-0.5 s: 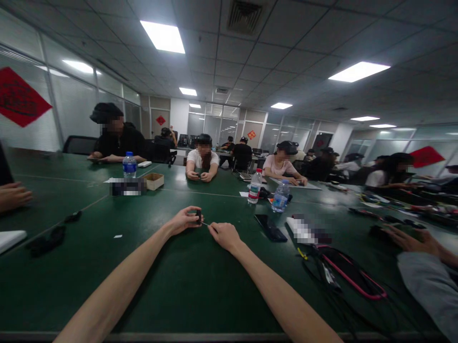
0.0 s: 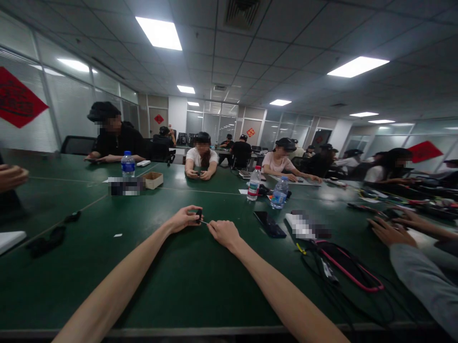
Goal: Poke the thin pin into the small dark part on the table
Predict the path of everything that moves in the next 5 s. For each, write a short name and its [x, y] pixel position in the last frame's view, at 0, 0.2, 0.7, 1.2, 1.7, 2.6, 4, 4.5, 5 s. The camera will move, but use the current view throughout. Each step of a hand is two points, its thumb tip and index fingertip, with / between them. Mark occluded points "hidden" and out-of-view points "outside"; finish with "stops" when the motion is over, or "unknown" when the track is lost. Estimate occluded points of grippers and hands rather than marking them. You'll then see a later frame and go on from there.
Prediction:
thin metal pin: [205, 223] [205, 222] [205, 222] [205, 225] [213, 215] [211, 218] [206, 223] [205, 222] [212, 213]
right hand: [208, 226]/[213, 228] [209, 224]/[213, 227] [209, 225]/[212, 228] [208, 226]/[212, 229] [216, 219]/[219, 223] [215, 221]/[216, 225] [210, 226]/[213, 228] [208, 224]/[212, 227] [214, 217]/[216, 222]

